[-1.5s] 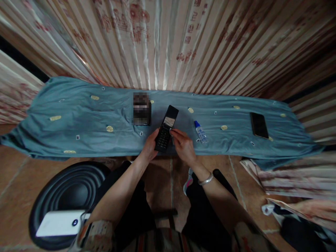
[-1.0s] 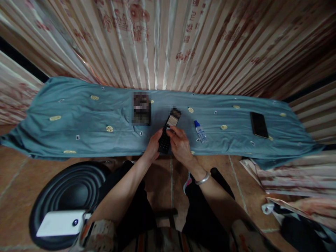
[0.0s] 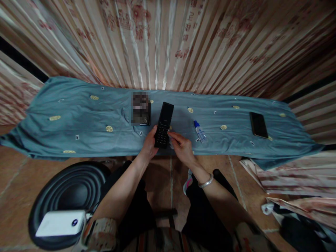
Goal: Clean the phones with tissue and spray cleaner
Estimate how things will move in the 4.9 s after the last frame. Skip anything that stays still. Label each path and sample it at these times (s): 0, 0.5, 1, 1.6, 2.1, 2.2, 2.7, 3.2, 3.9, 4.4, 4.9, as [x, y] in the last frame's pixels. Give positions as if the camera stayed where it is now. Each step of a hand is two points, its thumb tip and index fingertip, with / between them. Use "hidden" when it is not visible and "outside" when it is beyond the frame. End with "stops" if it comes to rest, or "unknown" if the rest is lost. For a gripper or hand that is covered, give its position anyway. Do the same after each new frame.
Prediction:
black flip phone: [164, 127] [161, 124] [162, 124] [175, 132] [177, 135] [177, 136] [164, 138] [161, 135] [171, 142] [165, 142] [163, 134]
white tissue: [169, 132] [166, 149] [167, 147] [192, 130] [196, 130] [195, 130] [180, 136] [165, 142] [177, 129] [167, 129] [164, 133]
left hand: [158, 125]/[162, 128] [154, 123]/[159, 124] [154, 121]/[161, 123] [167, 131]/[174, 131] [169, 135]/[176, 134] [168, 134]/[175, 133] [157, 129]/[165, 129] [152, 126]/[163, 126] [164, 130]/[173, 132] [163, 128]/[169, 131] [156, 127]/[163, 129]
right hand: [172, 139]/[165, 133] [168, 147]/[161, 142] [170, 147]/[162, 144] [193, 123]/[191, 125] [197, 121]/[194, 125] [196, 122]/[193, 126] [175, 141]/[170, 132] [170, 148]/[162, 141] [181, 133]/[174, 124] [172, 142]/[164, 131] [166, 150]/[156, 138]

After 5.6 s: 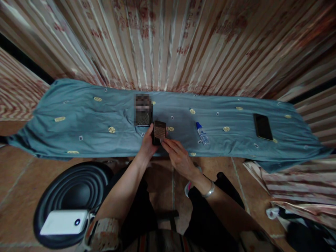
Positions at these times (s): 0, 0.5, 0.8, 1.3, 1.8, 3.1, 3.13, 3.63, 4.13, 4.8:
black flip phone: [159, 133] [162, 136] [166, 138] [167, 141] [167, 144] [167, 146] [167, 146] [165, 141] [162, 136] [160, 130]
white tissue: [162, 141] [169, 133] [173, 133] [174, 137] hidden [174, 140] [174, 140] [174, 138] [173, 144] [169, 149]
left hand: [153, 124]/[162, 122] [160, 128]/[164, 127] [165, 129]/[167, 130] [168, 133]/[170, 129] [166, 132]/[172, 135] [172, 136]/[171, 134] [172, 135]/[171, 134] [165, 131]/[166, 132] [159, 127]/[162, 129] [157, 123]/[156, 123]
right hand: [170, 152]/[159, 141] [174, 142]/[167, 132] [177, 138]/[171, 129] [177, 136]/[169, 130] [175, 138]/[166, 130] [178, 137]/[169, 131] [178, 137]/[169, 131] [175, 134]/[170, 130] [169, 134]/[169, 132] [167, 140]/[165, 138]

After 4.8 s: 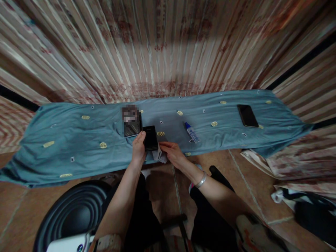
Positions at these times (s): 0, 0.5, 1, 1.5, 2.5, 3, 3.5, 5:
black flip phone: [150, 138] [151, 138] [158, 145] [158, 145] [154, 143] [153, 142] [156, 143] [149, 139]
white tissue: [161, 155] [160, 150] [163, 139] [162, 139] [156, 143] [156, 143] [160, 141] hidden
left hand: [146, 131]/[145, 132] [153, 135]/[149, 132] [162, 143]/[159, 136] [164, 147]/[157, 138] [154, 136]/[154, 137] [153, 135]/[154, 135] [156, 136]/[158, 135] [144, 132]/[147, 133]
right hand: [157, 146]/[156, 145] [158, 145]/[155, 142] [164, 138]/[158, 133] [167, 141]/[157, 137] [159, 147]/[151, 137] [160, 146]/[152, 136] [163, 144]/[155, 133] [161, 148]/[152, 140]

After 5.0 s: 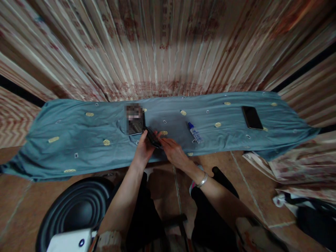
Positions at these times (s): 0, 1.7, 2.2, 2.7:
black flip phone: [153, 138] hidden [159, 114] [159, 113]
left hand: [148, 130]/[151, 131] [157, 132]/[155, 129] [158, 135]/[155, 130] [157, 136]/[155, 132]

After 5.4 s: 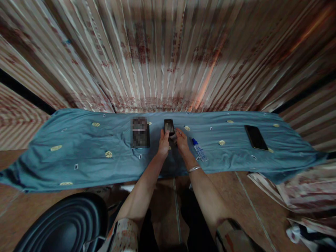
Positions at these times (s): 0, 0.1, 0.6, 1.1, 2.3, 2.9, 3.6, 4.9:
white tissue: [174, 137] [175, 139] [171, 150] [172, 156] [166, 151] [165, 151] [166, 152] hidden
small clear spray bottle with blue cap: [199, 150] [199, 150] [199, 150] [198, 146] [177, 157] [174, 159] [173, 157] [181, 163]
left hand: [169, 130]/[167, 128] [168, 133]/[166, 131] [171, 151]/[169, 152] [170, 154]/[168, 153] [164, 152]/[165, 148] stops
right hand: [176, 132]/[175, 129] [177, 133]/[176, 130] [176, 141]/[169, 142] [193, 141]/[193, 135] [174, 158]/[170, 145] [172, 159]/[167, 149] [171, 159]/[168, 147] [176, 153]/[171, 144]

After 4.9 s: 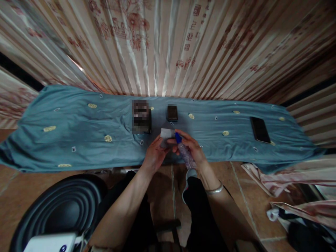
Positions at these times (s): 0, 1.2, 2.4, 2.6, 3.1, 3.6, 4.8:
white tissue: hidden [171, 143] [177, 139] [177, 140] [190, 134] [189, 129] [176, 134]
small clear spray bottle with blue cap: [184, 150] [202, 142] stops
checkered phone with metallic trim: [140, 110] [140, 110] [136, 109] [136, 108] [180, 139] [181, 140] [170, 138]
right hand: [180, 140]/[174, 131] [174, 139]/[172, 139] [179, 135]/[179, 135] [179, 135]/[179, 135] [193, 126]/[189, 127] [202, 125]/[187, 126] [171, 145]/[176, 128]

